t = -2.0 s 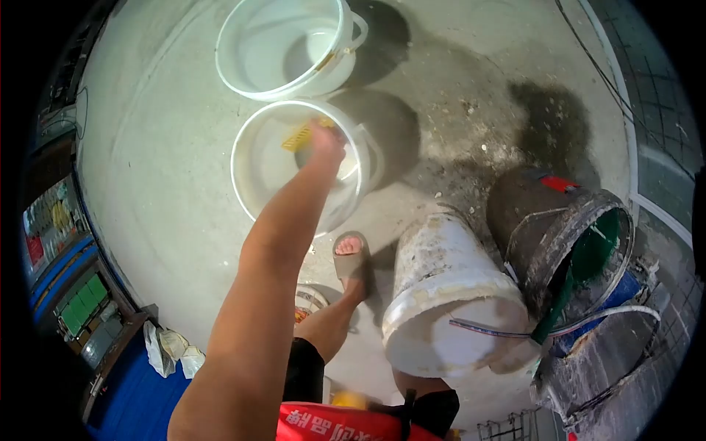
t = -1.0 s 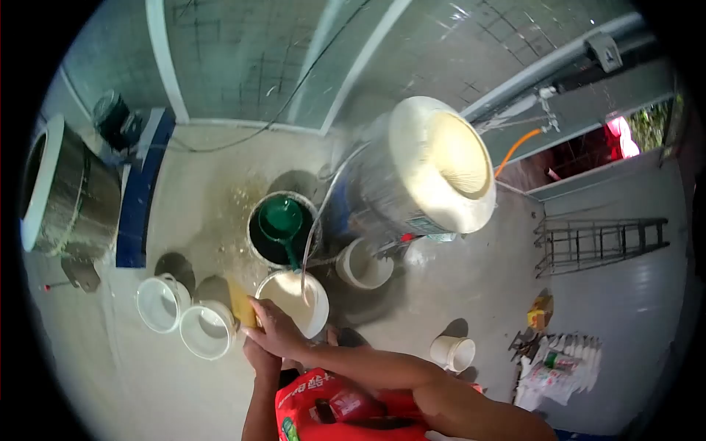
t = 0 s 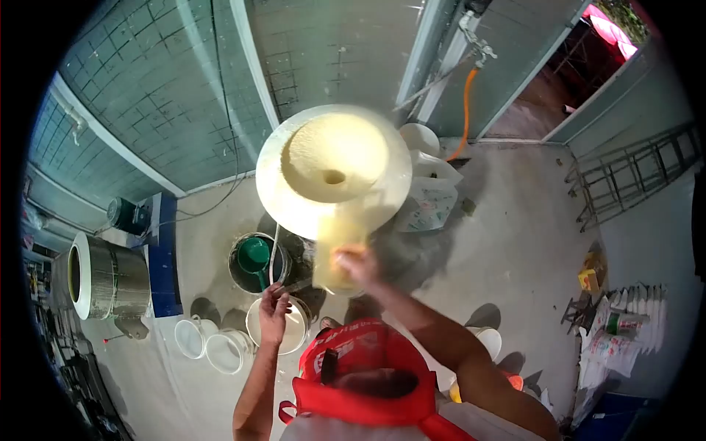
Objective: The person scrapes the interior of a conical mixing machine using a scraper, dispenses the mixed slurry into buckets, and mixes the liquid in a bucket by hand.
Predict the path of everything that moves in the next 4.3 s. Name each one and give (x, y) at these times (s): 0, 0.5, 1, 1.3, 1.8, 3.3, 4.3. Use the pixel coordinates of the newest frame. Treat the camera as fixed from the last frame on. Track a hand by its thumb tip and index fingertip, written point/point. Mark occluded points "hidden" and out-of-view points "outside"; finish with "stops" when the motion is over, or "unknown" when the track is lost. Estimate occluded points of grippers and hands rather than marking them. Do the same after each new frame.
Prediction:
yellow plastic scraper: (340, 251) (409, 161) (393, 155) (389, 141) (394, 124) (284, 125) (265, 162)
left hand: (284, 296)/(282, 288) (276, 362)/(277, 362) (304, 366)/(304, 366) (289, 347)/(290, 346) (273, 348)/(273, 347) (370, 332)/(369, 332) (397, 337)/(396, 336)
right hand: (340, 256)/(337, 254) (406, 169)/(410, 164) (400, 158)/(401, 155) (396, 146)/(396, 141) (396, 121)/(397, 122) (290, 114)/(287, 119) (269, 147)/(266, 157)

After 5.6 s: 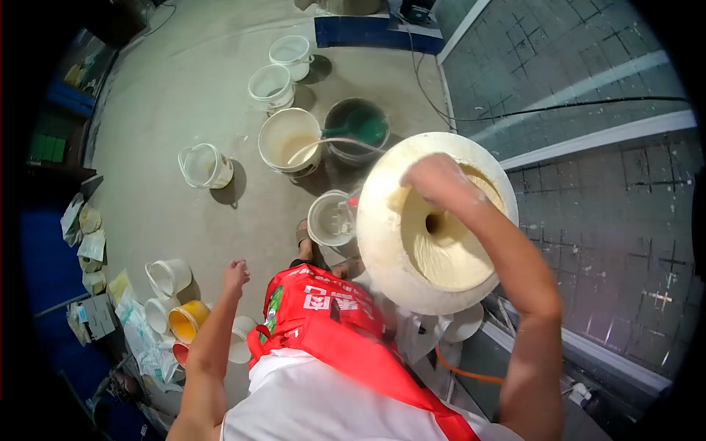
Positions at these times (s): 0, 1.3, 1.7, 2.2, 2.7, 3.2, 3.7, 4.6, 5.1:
yellow plastic scraper: (402, 196) (325, 153) (342, 150) hidden hidden hidden hidden hidden hidden
left hand: (244, 264)/(245, 263) (201, 215)/(202, 218) (203, 234)/(206, 236) (210, 217)/(211, 218) (229, 185)/(232, 184) (242, 249)/(242, 248) (248, 255)/(248, 254) (252, 261)/(254, 258) (247, 265)/(248, 264)
right hand: (421, 183)/(414, 183) (333, 154)/(334, 153) (349, 150)/(350, 150) (323, 165)/(325, 164) (564, 405)/(567, 404) outside (553, 417)/(547, 418) (557, 408)/(554, 408) (557, 405)/(556, 403)

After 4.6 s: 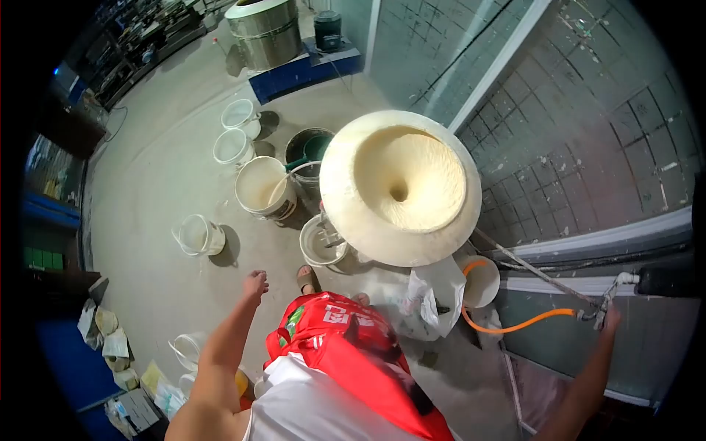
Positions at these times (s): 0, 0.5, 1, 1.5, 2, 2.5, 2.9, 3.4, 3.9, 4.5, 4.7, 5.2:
left hand: (264, 274)/(265, 274) (260, 282)/(262, 283) (256, 280)/(258, 279) (215, 251)/(217, 252) (214, 233)/(216, 233) (208, 244)/(210, 246) (214, 233)/(216, 235) (212, 238)/(214, 240) stops
right hand: (610, 302)/(608, 305) (609, 300)/(608, 301) (578, 283)/(585, 268) (397, 335)/(397, 334) (364, 324)/(364, 322) (356, 307)/(357, 303) (355, 322)/(360, 317) (350, 323)/(353, 319) (348, 321)/(351, 318) (347, 330)/(349, 328) (346, 327)/(348, 325) (340, 324)/(343, 321)

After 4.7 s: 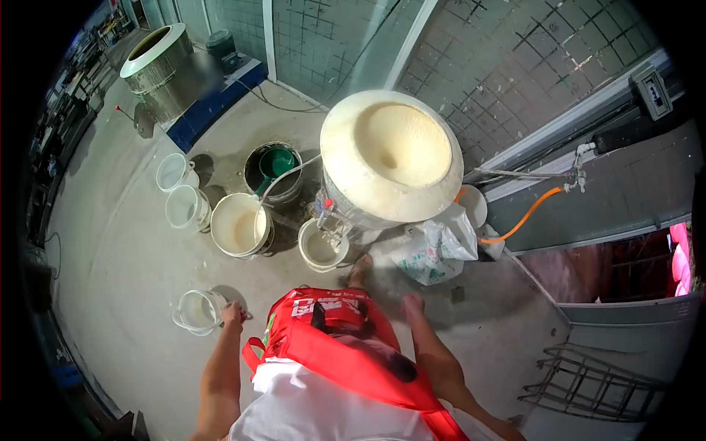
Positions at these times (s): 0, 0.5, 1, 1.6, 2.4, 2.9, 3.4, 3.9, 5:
left hand: (237, 302)/(238, 303) (237, 304)/(238, 303) (238, 305)/(239, 305) (235, 301)/(238, 301) (237, 305)/(239, 305) (231, 313)/(233, 313) (209, 336)/(211, 337) (173, 296)/(175, 298) (189, 285)/(191, 287)
right hand: (406, 298)/(405, 296) (403, 297)/(402, 294) (403, 294)/(403, 289) (403, 293)/(403, 287) (401, 295)/(402, 290) (392, 282)/(391, 281) (281, 229)/(281, 226) (250, 179)/(253, 176) (233, 181)/(233, 181)

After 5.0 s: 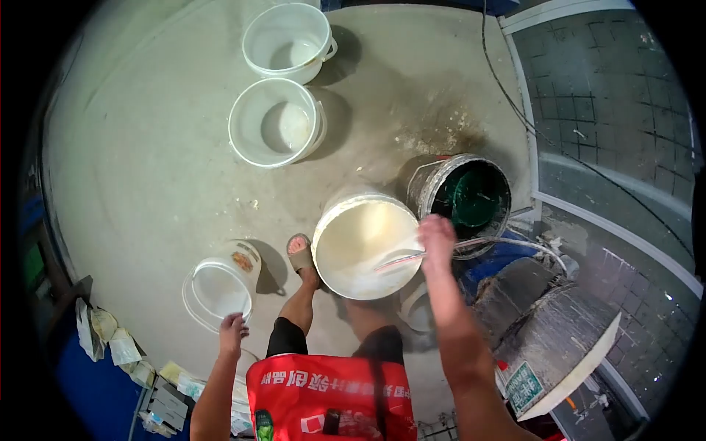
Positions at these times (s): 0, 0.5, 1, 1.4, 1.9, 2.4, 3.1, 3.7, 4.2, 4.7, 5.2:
left hand: (240, 319)/(241, 316) (323, 266)/(311, 246) (318, 266)/(307, 244) (318, 266)/(307, 245) (317, 266)/(305, 243) (317, 270)/(302, 251) (272, 345)/(261, 319) (290, 362)/(277, 332) (242, 370)/(238, 349) (279, 302)/(277, 291) (317, 272)/(308, 257)
right hand: (429, 220)/(431, 223) (386, 193)/(374, 204) (366, 194)/(356, 208) (353, 199)/(346, 212) (338, 206)/(337, 219) (357, 245)/(351, 245) (585, 407)/(594, 411) (588, 401)/(583, 398) (582, 401)/(575, 392) (358, 190)/(366, 206) (343, 199)/(349, 204)

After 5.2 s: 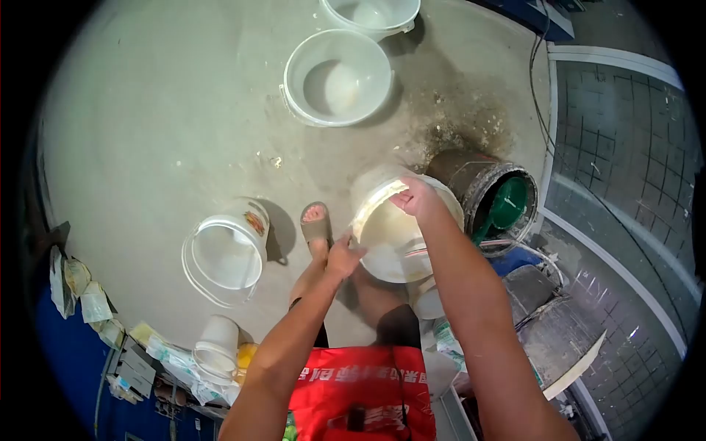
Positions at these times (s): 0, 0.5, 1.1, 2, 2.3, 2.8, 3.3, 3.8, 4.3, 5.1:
left hand: (363, 249)/(350, 231) (360, 247)/(349, 230) (360, 248)/(348, 228) (361, 248)/(349, 230) (337, 256)/(324, 237) (299, 327)/(285, 298) (372, 372)/(355, 338) (382, 406)/(368, 383) (348, 418)/(334, 398) (306, 347)/(294, 335)
right hand: (401, 177)/(401, 183) (383, 190)/(382, 192) (367, 206)/(365, 209) (392, 210)/(386, 211) (430, 221)/(423, 217) (611, 387)/(607, 393) (590, 431)/(594, 427) (571, 404)/(574, 398) (575, 390)/(575, 384) (485, 199)/(481, 193)

